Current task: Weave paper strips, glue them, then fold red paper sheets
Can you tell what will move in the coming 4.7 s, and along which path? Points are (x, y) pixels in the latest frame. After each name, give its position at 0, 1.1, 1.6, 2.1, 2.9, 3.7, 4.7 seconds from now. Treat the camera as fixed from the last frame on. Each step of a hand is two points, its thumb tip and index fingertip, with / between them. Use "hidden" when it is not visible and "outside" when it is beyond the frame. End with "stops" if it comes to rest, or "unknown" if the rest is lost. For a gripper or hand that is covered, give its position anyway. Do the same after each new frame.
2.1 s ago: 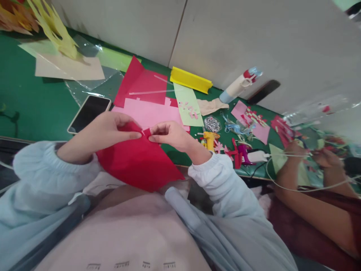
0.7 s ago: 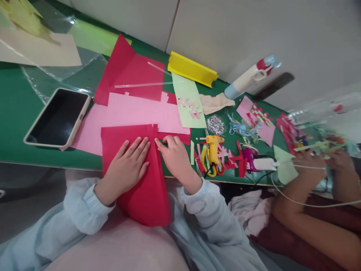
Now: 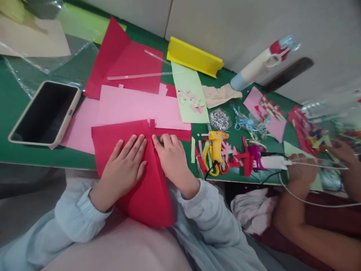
red paper sheet with folded edge: (138, 179) (137, 177) (137, 177) (137, 177) (135, 174) (128, 163) (129, 164)
right hand: (158, 147)/(153, 136) (160, 151)/(153, 140) (159, 153)/(154, 142) stops

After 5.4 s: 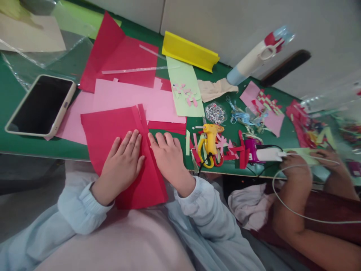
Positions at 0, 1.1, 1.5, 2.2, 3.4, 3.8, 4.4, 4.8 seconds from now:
red paper sheet with folded edge: (124, 157) (123, 158) (123, 150) (121, 146) (119, 149) (120, 140) stops
narrow red paper strip: (149, 147) (151, 146) (152, 148) (151, 145) (150, 143) (151, 140) stops
left hand: (142, 156)/(142, 135) (143, 157)/(140, 135) (140, 149)/(142, 129) (143, 157)/(147, 136) (144, 158)/(146, 137) (142, 151)/(145, 133) (143, 161)/(147, 140) (144, 161)/(147, 140)

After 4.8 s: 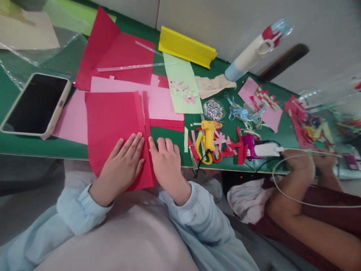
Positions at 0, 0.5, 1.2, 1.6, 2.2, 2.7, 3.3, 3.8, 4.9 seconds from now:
red paper sheet with folded edge: (116, 139) (116, 139) (116, 138) (117, 126) (117, 129) (115, 129) (114, 130) (117, 126) (117, 120)
narrow red paper strip: (148, 137) (148, 137) (148, 137) (147, 131) (148, 132) (147, 132) (148, 132) (148, 128) (149, 126)
left hand: (142, 159)/(145, 137) (143, 159)/(145, 138) (143, 159)/(144, 138) (137, 151)/(143, 132) (139, 160)/(145, 139) (140, 160)/(145, 139) (141, 160)/(144, 139) (139, 159)/(144, 139) (137, 161)/(145, 141)

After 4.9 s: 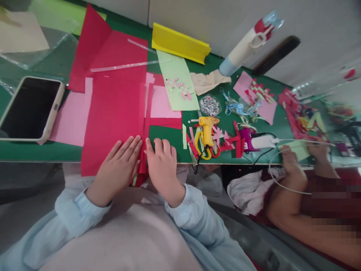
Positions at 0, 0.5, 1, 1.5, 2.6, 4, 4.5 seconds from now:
left hand: (138, 161)/(144, 141) (139, 161)/(142, 140) (135, 157)/(145, 138) (136, 165)/(144, 145) (136, 165)/(144, 145) (132, 160)/(139, 140) (129, 166)/(141, 147)

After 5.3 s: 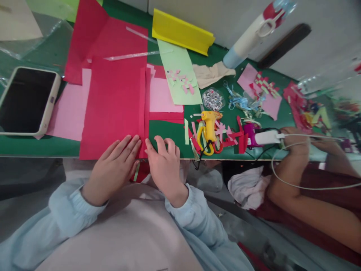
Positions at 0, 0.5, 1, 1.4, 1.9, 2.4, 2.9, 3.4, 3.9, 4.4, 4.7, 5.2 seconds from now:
narrow red paper strip: (147, 112) (147, 112) (147, 112) (148, 112) (145, 110) (148, 108) (151, 109) (149, 107) (146, 106) (151, 108) (156, 110) (146, 118)
right hand: (149, 152)/(145, 141) (150, 153)/(146, 140) (149, 152)/(146, 140) (150, 152)/(147, 140) (148, 151)/(147, 139) (148, 154)/(145, 141) (148, 155)/(145, 142) (147, 157)/(144, 144) (147, 157)/(144, 144) (147, 157)/(145, 143) (147, 158)/(145, 144) (151, 160)/(150, 152)

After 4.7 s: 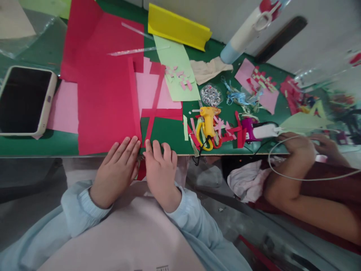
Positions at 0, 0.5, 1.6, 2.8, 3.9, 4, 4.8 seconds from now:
narrow red paper strip: (155, 107) (145, 115) (164, 134) (161, 124) (128, 164) (128, 164) (130, 156)
left hand: (136, 162)/(142, 142) (128, 156)/(139, 140) (165, 157)/(160, 163) (161, 146)/(165, 139) (144, 140)/(141, 151) stops
right hand: (147, 155)/(145, 141) (151, 157)/(150, 150) (166, 126)/(165, 126) (160, 111)/(161, 109) (137, 128)/(143, 124) (138, 126)/(142, 123) (141, 120)/(148, 124)

